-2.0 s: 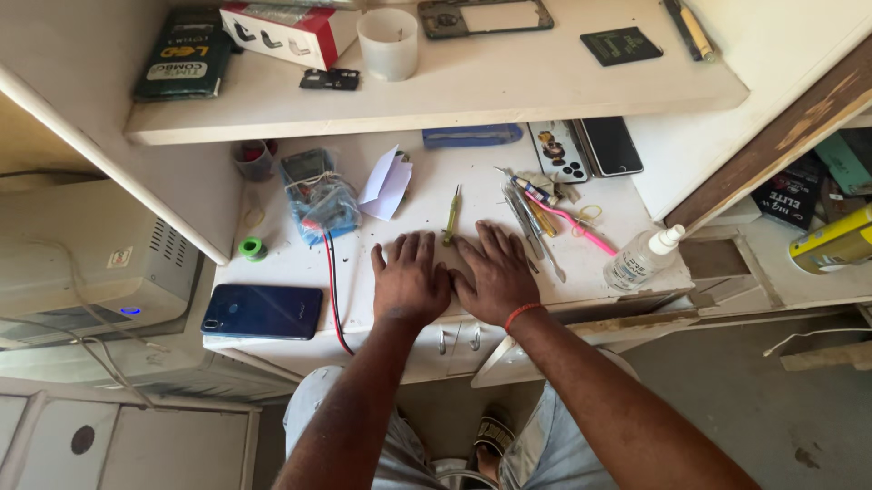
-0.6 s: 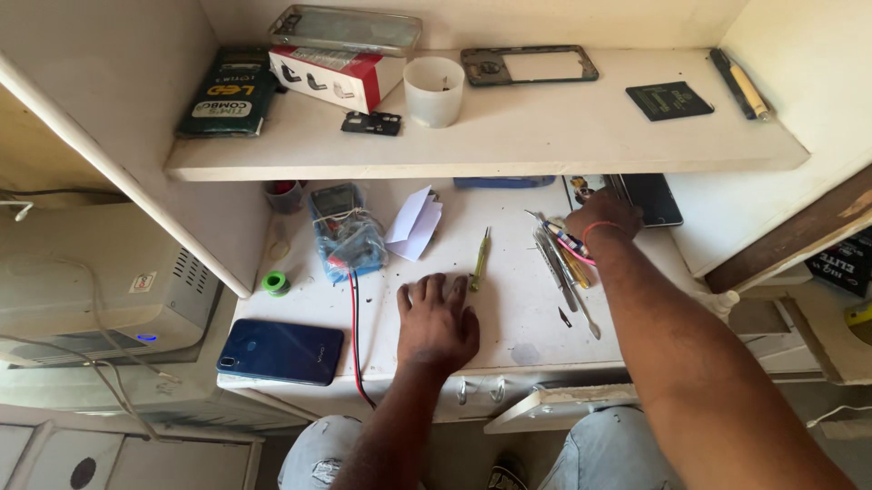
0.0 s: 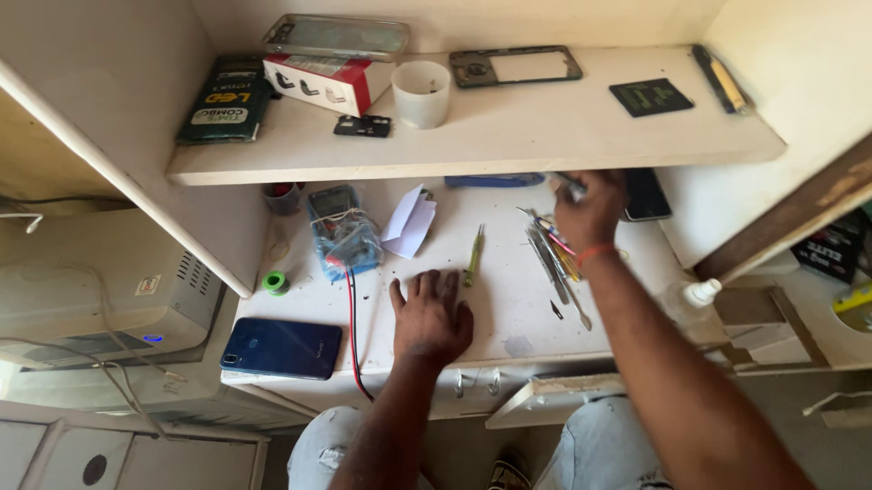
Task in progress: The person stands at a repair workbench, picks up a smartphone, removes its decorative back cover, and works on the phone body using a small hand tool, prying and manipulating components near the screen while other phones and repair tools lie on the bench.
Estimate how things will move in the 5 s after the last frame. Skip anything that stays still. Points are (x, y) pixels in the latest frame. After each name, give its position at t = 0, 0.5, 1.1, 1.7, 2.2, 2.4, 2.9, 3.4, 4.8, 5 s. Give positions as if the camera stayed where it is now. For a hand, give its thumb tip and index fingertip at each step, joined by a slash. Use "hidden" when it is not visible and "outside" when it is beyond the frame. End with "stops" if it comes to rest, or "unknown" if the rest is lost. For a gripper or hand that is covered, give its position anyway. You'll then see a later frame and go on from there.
smartphone with white cartoon back cover: (575, 185) (474, 320) (480, 303) (481, 309) (483, 301) (482, 301) (470, 322) (468, 320) (471, 320) (470, 307)
left hand: (462, 306)/(450, 269) (455, 316)/(419, 284) (452, 302)/(423, 280) (440, 317)/(431, 302) (447, 306)/(429, 294) (441, 306)/(426, 295) (425, 306)/(407, 285) (410, 293)/(420, 309) (447, 330)/(420, 313) (444, 324)/(423, 314)
right hand: (556, 185)/(563, 174) (496, 325)/(500, 309) (502, 306)/(543, 292) (509, 313)/(540, 295) (529, 300)/(542, 283) (532, 297)/(542, 282) (495, 338)/(525, 282) (505, 320)/(522, 294) (514, 316)/(524, 289) (514, 313)/(531, 277)

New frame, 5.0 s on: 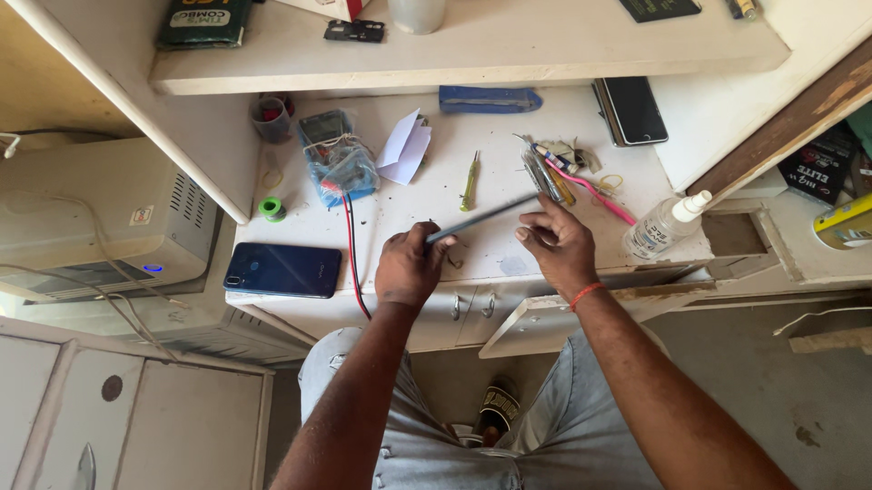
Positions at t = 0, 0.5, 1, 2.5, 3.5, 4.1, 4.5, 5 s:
smartphone with white cartoon back cover: (482, 218) (477, 206) (513, 185) (507, 218) (507, 216) (505, 213) (499, 213) (490, 225)
left hand: (454, 241)/(434, 234) (447, 237)/(431, 229) (473, 265)/(442, 230) (531, 173)/(530, 167) (540, 179)/(523, 157) (440, 197)/(444, 201) (427, 207)/(429, 205) (426, 203)/(429, 202)
right hand: (520, 232)/(535, 199) (463, 223)/(499, 193) (492, 224)/(534, 170) (508, 245)/(512, 204) (512, 244)/(515, 209) (508, 244)/(514, 207) (500, 240)/(507, 201) (488, 244)/(500, 183)

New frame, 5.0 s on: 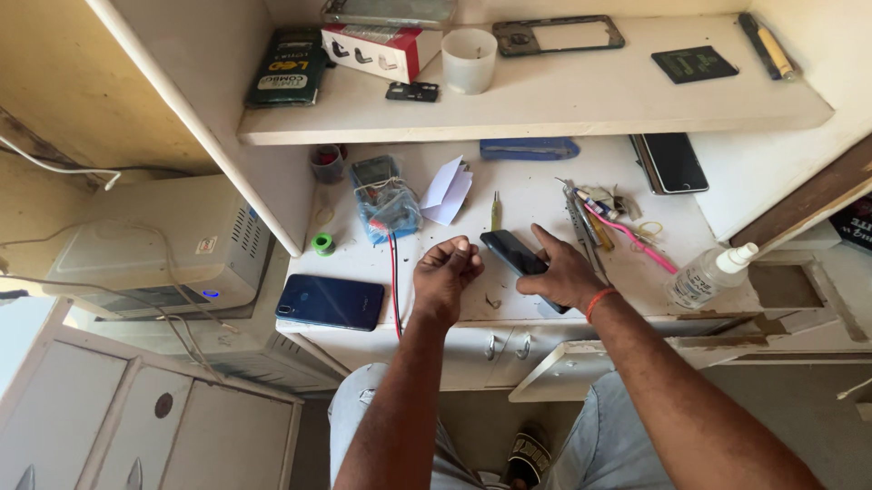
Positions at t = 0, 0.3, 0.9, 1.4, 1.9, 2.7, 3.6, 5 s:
metal SIM ejector pin: (473, 246) (476, 247) (487, 246) (487, 248) (486, 246) (485, 249) (492, 251) (440, 250)
left hand: (463, 244)/(466, 243) (464, 242)/(467, 243) (478, 244)/(481, 245) (478, 243)/(479, 244) (476, 243)/(476, 244) (479, 248)/(477, 250) (486, 249)/(485, 253) (457, 257)/(432, 230)
right hand: (523, 287)/(536, 228) (523, 285)/(524, 256) (515, 293)/(532, 249) (509, 291)/(520, 249) (507, 292)/(520, 246) (505, 294)/(526, 243) (509, 295)/(537, 234) (503, 294)/(539, 231)

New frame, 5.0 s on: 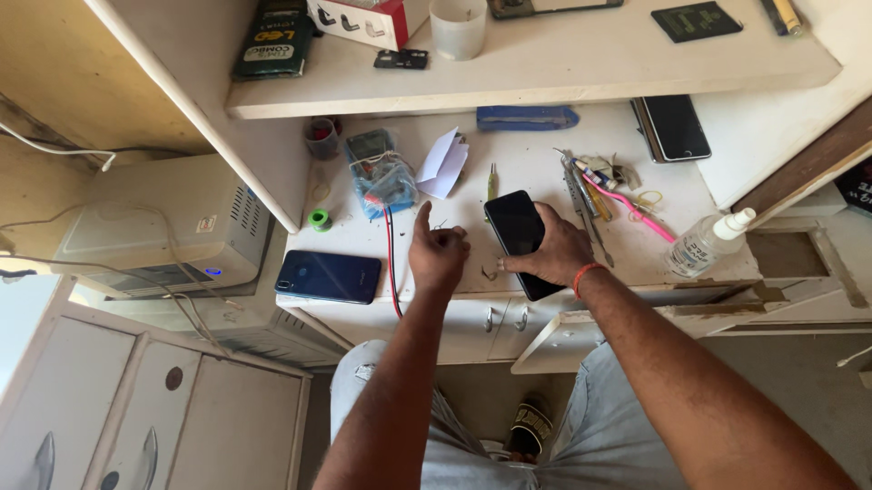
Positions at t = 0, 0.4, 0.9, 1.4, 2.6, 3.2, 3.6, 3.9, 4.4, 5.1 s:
smartphone with white cartoon back cover: (525, 244) (524, 244) (524, 246) (520, 249) (522, 246) (521, 245) (523, 243) (522, 242) (521, 243) (486, 242)
small SIM card tray: hidden hidden hidden hidden hidden (474, 224) (463, 215) (456, 222) hidden hidden
left hand: (457, 233)/(431, 206) (464, 215)/(469, 233) (482, 217)/(482, 231) (477, 226)/(477, 234) (485, 221)/(477, 228) (477, 228)/(476, 224) (457, 222)/(457, 218) (456, 225)/(450, 222) (462, 227)/(456, 231) (463, 234)/(478, 234)
right hand: (504, 268)/(540, 204) (505, 270)/(535, 208) (505, 273)/(528, 210) (504, 278)/(526, 210) (504, 274)/(527, 211) (505, 275)/(527, 210) (504, 268)/(535, 206) (505, 266)/(533, 206) (507, 267)/(531, 209) (526, 215)/(517, 213)

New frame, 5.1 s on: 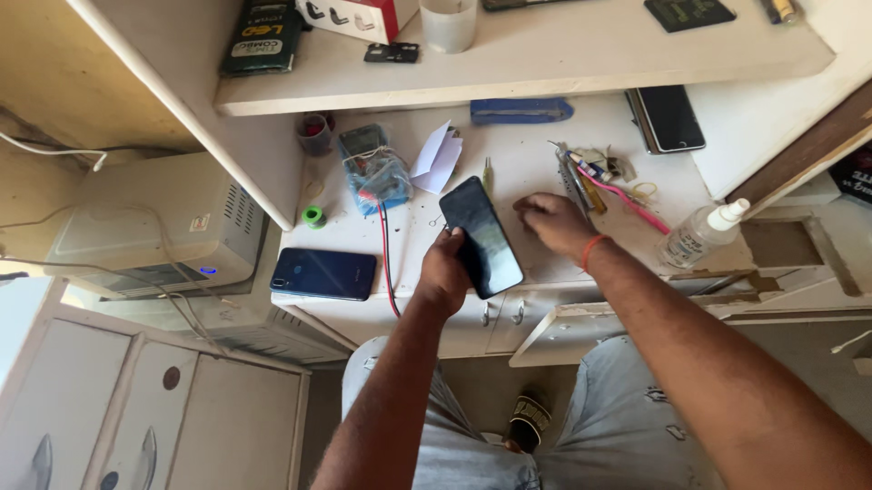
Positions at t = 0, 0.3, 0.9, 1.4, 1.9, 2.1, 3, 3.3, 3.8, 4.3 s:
smartphone with white cartoon back cover: (481, 237) (472, 238) (454, 238) (459, 239) (466, 238) (465, 236) (473, 244) (480, 251) (489, 258) (491, 258)
yellow-green precision hand tool: (488, 177) (487, 184) (528, 157) stops
left hand: (458, 230)/(473, 229) (451, 227)/(473, 231) (447, 210)/(464, 217) (426, 215)/(479, 226) (441, 210)/(479, 228) (446, 211)/(477, 228) (463, 214)/(481, 244) (479, 220)/(490, 246) (494, 227)/(491, 258) (499, 224)/(490, 255)
right hand: (521, 210)/(512, 207) (488, 228)/(477, 214) (531, 208)/(533, 199) (501, 251)/(495, 235) (481, 291)/(489, 255) (488, 278)/(486, 254) (499, 226)/(513, 194) (503, 227)/(514, 190) (516, 239)/(530, 204) (522, 239)/(539, 211)

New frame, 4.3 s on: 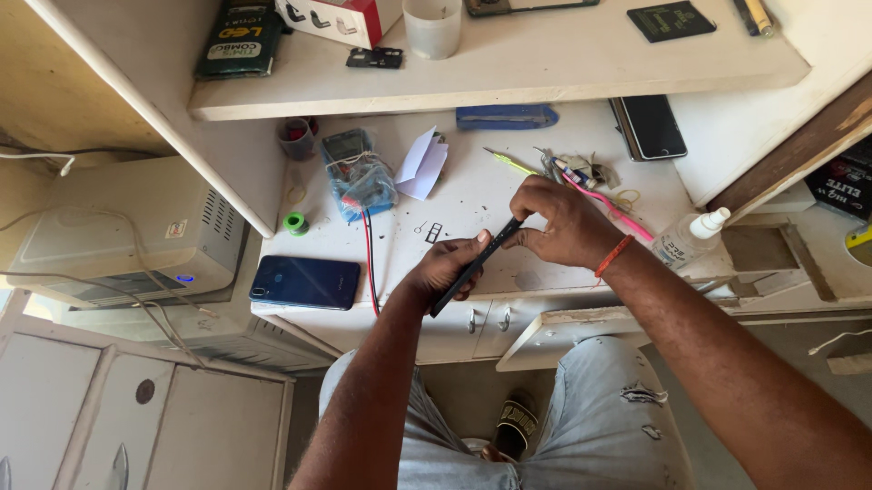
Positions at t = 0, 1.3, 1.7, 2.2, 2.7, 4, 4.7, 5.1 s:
smartphone with white cartoon back cover: (477, 265) (478, 259) (478, 260) (476, 258) (475, 256) (468, 243) (459, 249) (463, 251)
left hand: (485, 232)/(476, 262) (489, 241)/(483, 263) (489, 247)/(480, 264) (481, 252)/(477, 257) (475, 253)/(480, 252) (469, 219)/(481, 240) (452, 210)/(465, 256) (463, 215)/(483, 254)
right hand: (508, 246)/(525, 219) (503, 251)/(496, 247) (500, 253)/(495, 253) (480, 272)/(473, 267) (460, 296)/(467, 276) (438, 307)/(442, 306) (485, 234)/(499, 195) (488, 236)/(504, 200)

